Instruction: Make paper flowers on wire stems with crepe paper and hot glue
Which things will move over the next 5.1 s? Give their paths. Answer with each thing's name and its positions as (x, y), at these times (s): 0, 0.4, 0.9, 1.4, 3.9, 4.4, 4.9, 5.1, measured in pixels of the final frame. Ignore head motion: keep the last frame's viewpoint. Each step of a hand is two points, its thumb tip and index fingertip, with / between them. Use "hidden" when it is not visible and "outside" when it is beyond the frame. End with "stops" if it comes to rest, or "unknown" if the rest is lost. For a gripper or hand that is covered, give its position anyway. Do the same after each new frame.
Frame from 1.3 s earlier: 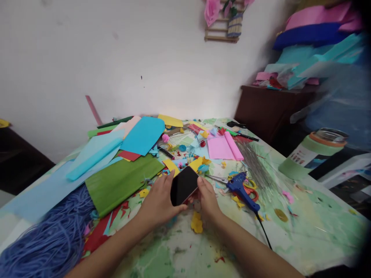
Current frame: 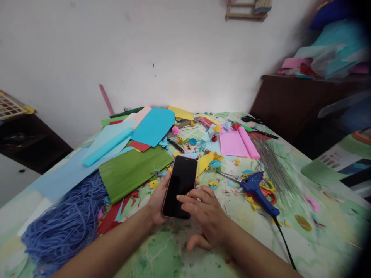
black smartphone: (180, 187) (182, 188) (181, 188) (183, 189) (125, 162) stops
light blue wrapped wire stem: hidden hidden hidden hidden hidden (203, 183) (191, 177) (196, 178)
left hand: (173, 172)/(196, 181) (174, 173)/(195, 179) (173, 171)/(196, 180) (175, 174)/(195, 180) (117, 153)/(117, 160) (204, 184)/(205, 183) (195, 176)/(194, 176) (198, 176)/(195, 178)
right hand: (186, 251)/(178, 209) (190, 226)/(186, 190) (193, 209)/(195, 180) (190, 216)/(192, 185) (207, 182)/(208, 190) (205, 188)/(205, 192) (254, 202)/(255, 193) (256, 202)/(263, 189)

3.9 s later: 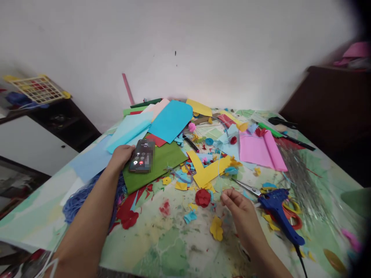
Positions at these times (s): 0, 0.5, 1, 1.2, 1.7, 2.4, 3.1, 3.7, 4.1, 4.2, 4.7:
light blue wrapped wire stem: hidden (218, 194) (206, 184) (211, 186) (211, 177) (215, 185) stops
blue hot glue gun: (277, 207) (277, 207) (277, 206) (276, 206) (284, 205) (250, 233) (248, 231) stops
left hand: (136, 146)/(135, 152) (220, 197)/(220, 194) (211, 185)/(209, 183) (213, 185)/(210, 185) (216, 183)/(213, 180) (219, 185)/(216, 179) (219, 184)/(215, 179) (219, 183)/(216, 179) (218, 184)/(215, 179) stops
right hand: (222, 194)/(222, 201) (220, 199)/(219, 203) (276, 226)/(278, 216) (276, 223)/(287, 211) (282, 215)/(290, 208) (261, 264)/(247, 243) (255, 252)/(245, 242) (253, 252)/(249, 250) (251, 250)/(248, 251) (251, 250)/(247, 249) (247, 249)/(251, 256)

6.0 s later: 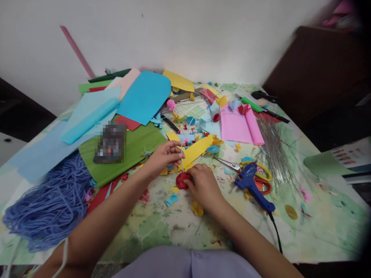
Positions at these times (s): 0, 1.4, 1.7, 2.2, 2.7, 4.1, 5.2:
red crepe paper flower: (183, 181) (192, 182) (191, 184) (194, 183) (194, 185) (195, 187) (195, 177)
light blue wrapped wire stem: (181, 158) (191, 164) (191, 165) (190, 164) (193, 162) (199, 157) (193, 158)
left hand: (185, 156)/(185, 146) (195, 168)/(192, 161) (195, 171)/(191, 164) (194, 169)/(190, 161) (197, 169)/(192, 160) (202, 169)/(198, 161) (198, 161)/(193, 155)
right hand: (186, 181)/(188, 179) (197, 177)/(197, 178) (196, 178)/(195, 179) (200, 176)/(198, 175) (198, 177)/(197, 177) (200, 177)/(198, 176) (198, 183)/(204, 175)

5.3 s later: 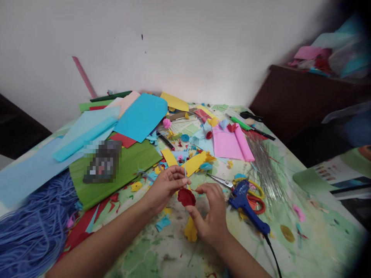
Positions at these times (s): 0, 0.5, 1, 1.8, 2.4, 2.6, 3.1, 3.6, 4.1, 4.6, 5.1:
red crepe paper flower: (186, 198) (188, 196) (192, 196) (191, 197) (193, 193) stops
light blue wrapped wire stem: (186, 177) (187, 177) (186, 176) (186, 178) (189, 184) (188, 184) (186, 175) stops
right hand: (189, 204)/(196, 195) (197, 201)/(191, 203) (199, 191)/(202, 196) (200, 189)/(199, 192) (198, 194)/(193, 191) (197, 194)/(192, 191) (195, 194)/(193, 190) (189, 199)/(193, 193) (190, 199)/(193, 192) (183, 204)/(193, 181) (192, 199)/(192, 189)

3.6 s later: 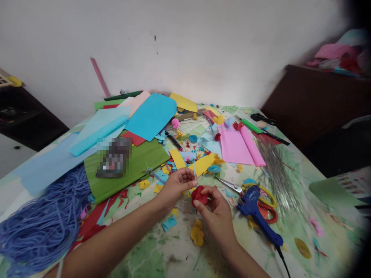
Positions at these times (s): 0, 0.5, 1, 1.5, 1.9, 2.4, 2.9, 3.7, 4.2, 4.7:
light blue wrapped wire stem: (195, 178) (196, 177) (197, 179) (196, 176) (195, 177) (195, 176) (195, 179) (194, 175) (191, 171) (191, 172)
right hand: (197, 201)/(201, 195) (198, 201)/(201, 194) (190, 206)/(201, 183) (200, 201)/(200, 191) (207, 195)/(208, 185) (204, 192)/(199, 195) (207, 191)/(201, 197) (199, 200)/(198, 188) (206, 196)/(205, 185) (195, 201)/(201, 184)

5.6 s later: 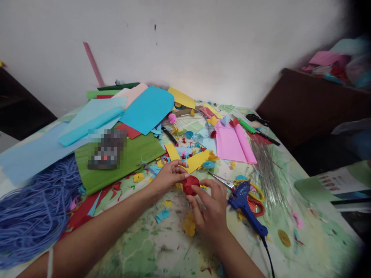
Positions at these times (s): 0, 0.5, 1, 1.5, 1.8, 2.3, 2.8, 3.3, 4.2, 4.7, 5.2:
right hand: (194, 196)/(192, 188) (200, 188)/(197, 189) (201, 187)/(200, 182) (205, 185)/(201, 187) (207, 184)/(204, 187) (201, 187)/(199, 186) (203, 187)/(199, 189) (207, 184)/(203, 186) (202, 188)/(199, 190) (204, 187)/(201, 188) (200, 188)/(199, 185)

